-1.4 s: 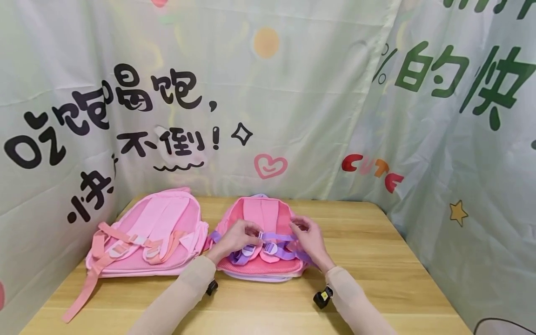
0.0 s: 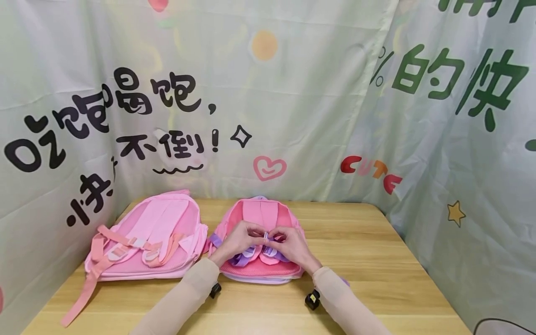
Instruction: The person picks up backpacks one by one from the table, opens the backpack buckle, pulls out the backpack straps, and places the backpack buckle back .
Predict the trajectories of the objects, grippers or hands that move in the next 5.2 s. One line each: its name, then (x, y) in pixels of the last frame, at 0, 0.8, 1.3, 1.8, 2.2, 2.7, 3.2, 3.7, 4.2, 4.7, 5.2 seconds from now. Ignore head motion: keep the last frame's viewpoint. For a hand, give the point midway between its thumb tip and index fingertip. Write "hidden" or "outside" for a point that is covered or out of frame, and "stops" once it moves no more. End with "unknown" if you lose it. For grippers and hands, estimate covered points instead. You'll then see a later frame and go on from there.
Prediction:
right hand: (270, 241) (275, 241) (278, 242) (285, 241) (287, 241) (287, 241) (286, 240) (287, 239) (287, 239) (289, 238) (295, 234)

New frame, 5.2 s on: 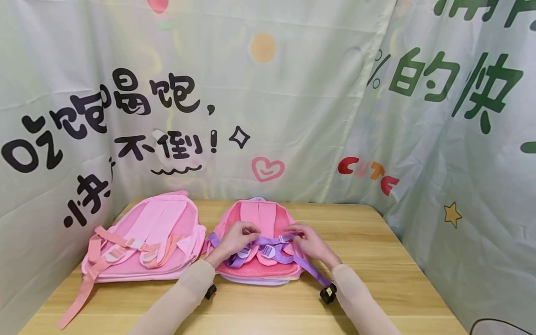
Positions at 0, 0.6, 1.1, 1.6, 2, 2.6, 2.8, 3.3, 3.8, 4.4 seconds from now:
pink backpack with purple straps: (257, 241) (257, 241) (258, 242) (258, 241) (258, 241) (266, 241) (272, 241) (284, 241) (294, 241) (308, 242)
left hand: (264, 235) (254, 229) (241, 234) (230, 233) (228, 233) (237, 237) (241, 239) (252, 241) (262, 243) (276, 245)
right hand: (294, 235) (295, 237) (297, 254) (306, 252) (312, 252) (318, 243) (321, 241) (332, 241) (339, 241) (352, 244)

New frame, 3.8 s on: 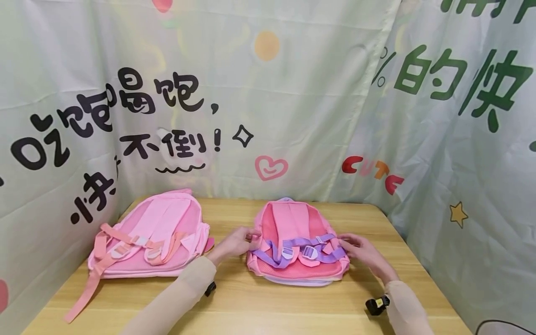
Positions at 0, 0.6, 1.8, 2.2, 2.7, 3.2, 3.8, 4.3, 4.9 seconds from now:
pink backpack with purple straps: (297, 240) (311, 241) (340, 241) (348, 242) (360, 242) (369, 242) stops
left hand: (265, 241) (279, 243) (309, 247) (317, 247) (331, 247) (338, 246) (328, 244) (307, 238) (274, 231)
right hand: (343, 241) (356, 243) (389, 239) (397, 238) (410, 239) (421, 237) (399, 230) (361, 228) (324, 234)

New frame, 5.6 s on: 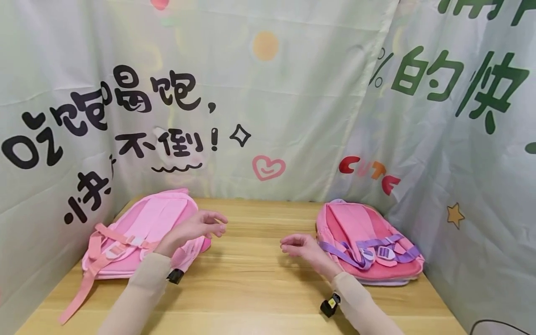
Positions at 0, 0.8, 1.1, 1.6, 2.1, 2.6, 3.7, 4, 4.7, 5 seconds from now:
light pink backpack with peach straps: (149, 235) (149, 235) (149, 235) (149, 235) (149, 236) (161, 237) (204, 238) (214, 238) (236, 236) (245, 235)
left hand: (229, 227) (165, 217) (140, 214) (119, 226) (118, 230) (127, 236) (170, 236) (180, 237) (208, 245) (213, 244)
right hand: (286, 247) (249, 260) (237, 262) (215, 262) (201, 264) (209, 260) (249, 257) (260, 255) (278, 253) (287, 253)

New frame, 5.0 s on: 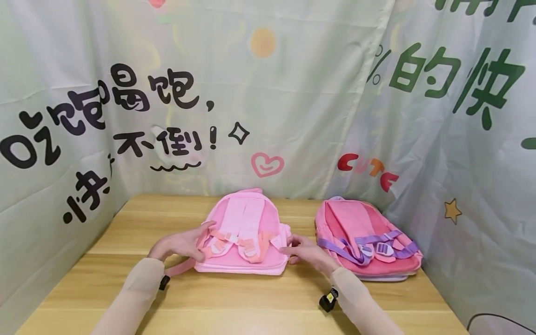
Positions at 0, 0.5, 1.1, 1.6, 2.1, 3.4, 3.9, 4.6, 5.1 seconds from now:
light pink backpack with peach straps: (245, 234) (249, 234) (254, 234) (258, 235) stops
left hand: (212, 242) (218, 235) (226, 237) (230, 237) (236, 238) (253, 239) stops
right hand: (287, 251) (296, 247) (302, 246) (305, 243) (288, 238) (257, 247) stops

